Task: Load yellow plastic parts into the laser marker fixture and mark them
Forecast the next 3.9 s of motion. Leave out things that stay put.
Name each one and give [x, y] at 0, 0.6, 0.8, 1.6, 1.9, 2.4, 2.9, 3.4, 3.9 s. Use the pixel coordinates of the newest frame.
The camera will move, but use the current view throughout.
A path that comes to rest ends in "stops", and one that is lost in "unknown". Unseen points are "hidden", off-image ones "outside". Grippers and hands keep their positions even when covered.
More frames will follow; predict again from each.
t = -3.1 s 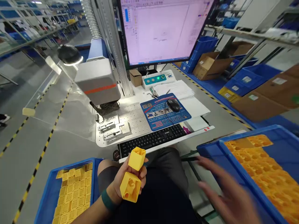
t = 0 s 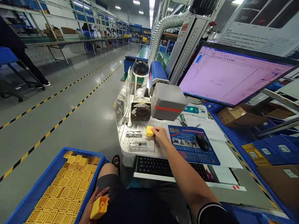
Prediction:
yellow plastic housing: [100, 207] [100, 206] [100, 206] [96, 209] [98, 205] [99, 204] [100, 204] [101, 202] [102, 201]

